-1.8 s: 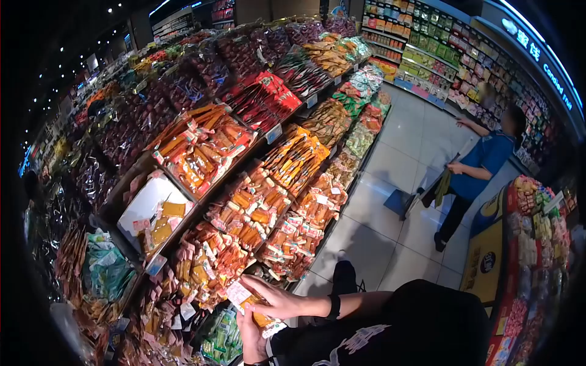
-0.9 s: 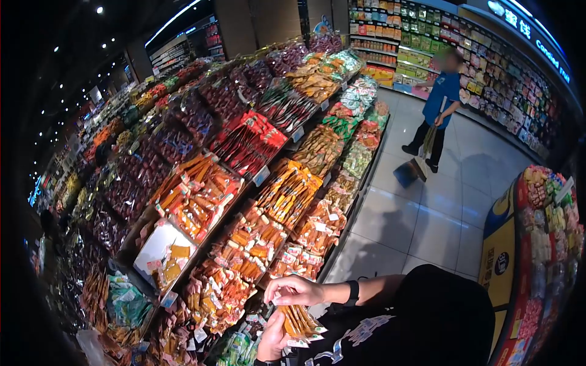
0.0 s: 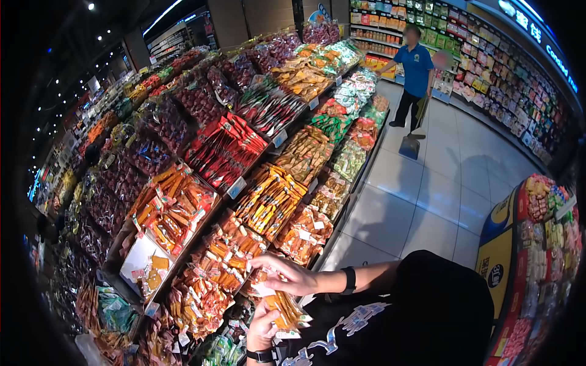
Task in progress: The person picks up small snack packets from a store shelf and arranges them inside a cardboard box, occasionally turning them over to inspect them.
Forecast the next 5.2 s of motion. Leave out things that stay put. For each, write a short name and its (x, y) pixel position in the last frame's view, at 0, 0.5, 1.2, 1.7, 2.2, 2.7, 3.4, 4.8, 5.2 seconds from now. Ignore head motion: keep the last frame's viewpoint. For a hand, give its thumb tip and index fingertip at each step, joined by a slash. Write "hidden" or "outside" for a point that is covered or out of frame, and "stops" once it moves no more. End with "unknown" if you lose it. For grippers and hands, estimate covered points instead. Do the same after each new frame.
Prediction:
stack of orange snack packets with pink labels: (285, 309) (259, 281) (269, 304) (296, 356) outside outside (494, 318) outside outside
left hand: (276, 312)/(284, 298) (259, 285)/(252, 275) (249, 306)/(231, 281) (275, 360)/(265, 335) outside outside (501, 323)/(495, 321) outside outside
right hand: (265, 285)/(253, 260) (271, 300)/(262, 272) (283, 315)/(269, 307) (312, 363)/(295, 356) outside outside (491, 308)/(482, 311) outside outside

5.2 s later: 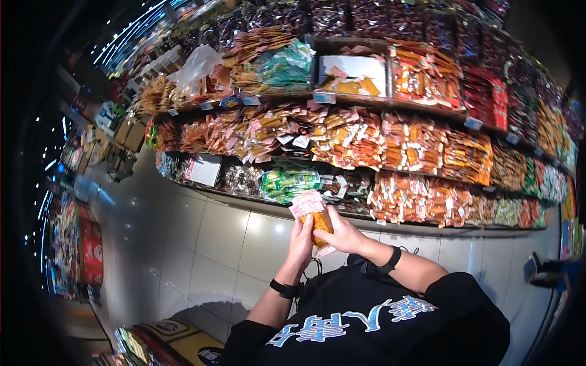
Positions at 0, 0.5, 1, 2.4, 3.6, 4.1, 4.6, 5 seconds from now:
stack of orange snack packets with pink labels: (315, 222) (313, 185) (253, 147) (253, 117) stops
left hand: (308, 216)/(310, 207) (309, 176)/(304, 170) (245, 140)/(244, 136) (242, 109)/(250, 108) (243, 106)/(252, 111) (240, 110)/(248, 111) (236, 115)/(245, 116) (232, 120)/(241, 121)
right hand: (315, 232)/(322, 208) (315, 185)/(311, 169) (273, 147)/(278, 137) (293, 145)/(297, 142) (292, 148)/(296, 146) (293, 148)/(298, 146) (324, 86)/(331, 79) (326, 89)/(331, 88)

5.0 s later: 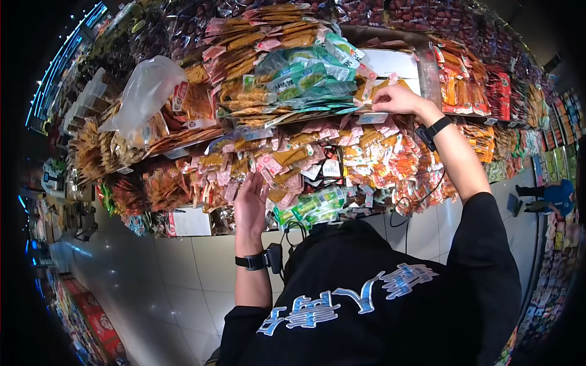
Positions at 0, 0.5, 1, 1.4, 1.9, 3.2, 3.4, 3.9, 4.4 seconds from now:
small bunch of orange snack packets: (370, 91) (369, 91) (371, 94) (375, 95) (377, 96) (381, 100) (380, 100) (369, 98) (373, 86)
left hand: (247, 180)/(252, 171) (265, 178)/(269, 169) (270, 185)/(272, 176) (273, 188)/(275, 178) (273, 191)/(276, 180) (274, 186)/(279, 177) (274, 187)/(279, 178) (274, 191)/(278, 181) (269, 190)/(276, 181)
right hand: (375, 107)/(376, 102) (376, 108)/(374, 100) (382, 98)/(359, 78) (385, 102)/(367, 79) (385, 106)/(370, 83) (386, 108)/(376, 93) (386, 107)/(375, 92) (370, 104)/(363, 89) (374, 90)/(374, 82)

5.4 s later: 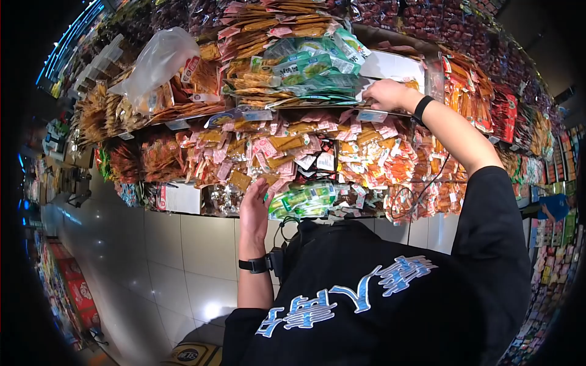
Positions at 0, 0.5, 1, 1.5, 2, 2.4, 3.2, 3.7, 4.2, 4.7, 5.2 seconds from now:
small bunch of orange snack packets: (368, 93) (367, 97) (369, 97) (385, 74) (412, 103) (405, 153) (390, 210) (344, 284) (323, 324) (349, 327) (387, 261)
orange tofu snack packet: hidden hidden hidden hidden (438, 109) (415, 155) (423, 177) (388, 251) (337, 323) (369, 322) (408, 270)
left hand: (255, 185)/(263, 179) (290, 201)/(294, 192) (305, 215)/(307, 203) (311, 184)/(315, 177) (358, 156)/(359, 143) (407, 164)/(393, 138) (388, 207)/(384, 187) (338, 286)/(335, 262) (333, 329)/(319, 309) (358, 332)/(350, 309) (393, 263)/(384, 244)
right hand: (375, 106)/(367, 99) (374, 104)/(371, 103) (376, 103)/(374, 100) (399, 69)/(396, 64) (432, 89)/(425, 91) (406, 143)/(397, 143) (433, 170)/(422, 154) (394, 246)/(388, 228) (349, 327)/(336, 320) (386, 310)/(385, 293) (423, 264)/(419, 256)

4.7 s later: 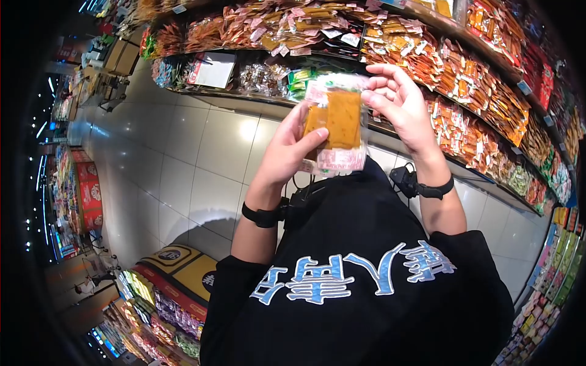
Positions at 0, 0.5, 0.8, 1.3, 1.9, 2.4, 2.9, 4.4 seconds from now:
small bunch of orange snack packets: (317, 124) (380, 66) (406, 48) (393, 23) outside outside outside outside
orange tofu snack packet: (344, 121) (408, 95) (430, 41) (410, 18) outside outside hidden hidden
orange tofu snack packet: (421, 3) (421, 3) (421, 3) (421, 3) (421, 3) (421, 3) (421, 3) outside
orange tofu snack packet: (443, 7) (443, 7) (443, 7) (443, 7) (443, 7) (443, 7) (443, 7) outside
left hand: (327, 129)/(325, 98) (386, 66)/(378, 52) (417, 47)/(402, 33) (402, 18)/(391, 10) outside outside outside outside
right hand: (366, 89)/(368, 70) (426, 93)/(423, 87) (453, 53)/(451, 57) (435, 34)/(421, 40) outside outside outside outside

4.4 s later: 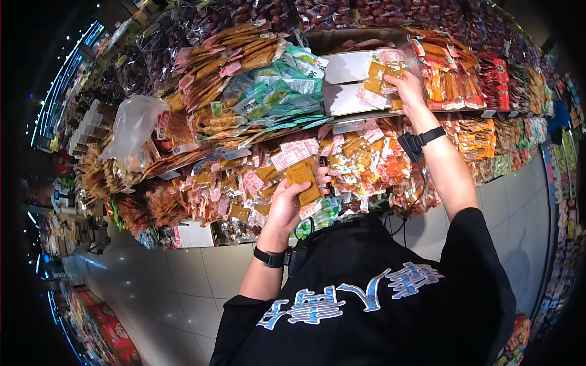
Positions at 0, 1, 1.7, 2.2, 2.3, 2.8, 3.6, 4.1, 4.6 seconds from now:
small bunch of orange snack packets: (301, 178) (308, 173) (293, 173) (293, 170) (289, 171) (296, 175) (293, 178) (303, 178) (288, 183)
orange tofu snack packet: (375, 80) (337, 134) (328, 180) hidden hidden hidden hidden hidden hidden
orange tofu snack packet: (393, 73) (367, 116) (350, 160) (356, 149) (362, 151) (337, 170) (313, 175) hidden hidden
left hand: (309, 182)/(316, 162) (315, 170)/(325, 162) (304, 172)/(307, 161) (294, 167)/(306, 156) (289, 168)/(301, 158) (303, 174)/(310, 162) (296, 170)/(300, 162) (316, 179)/(316, 166) (303, 190)/(302, 174)
right hand: (386, 75)/(387, 70) (359, 126)/(355, 114) (348, 176)/(340, 155) (357, 157)/(350, 147) (361, 163)/(356, 143) (341, 197)/(338, 152) (327, 207)/(329, 163) (324, 210)/(322, 166) (378, 110)/(388, 97)

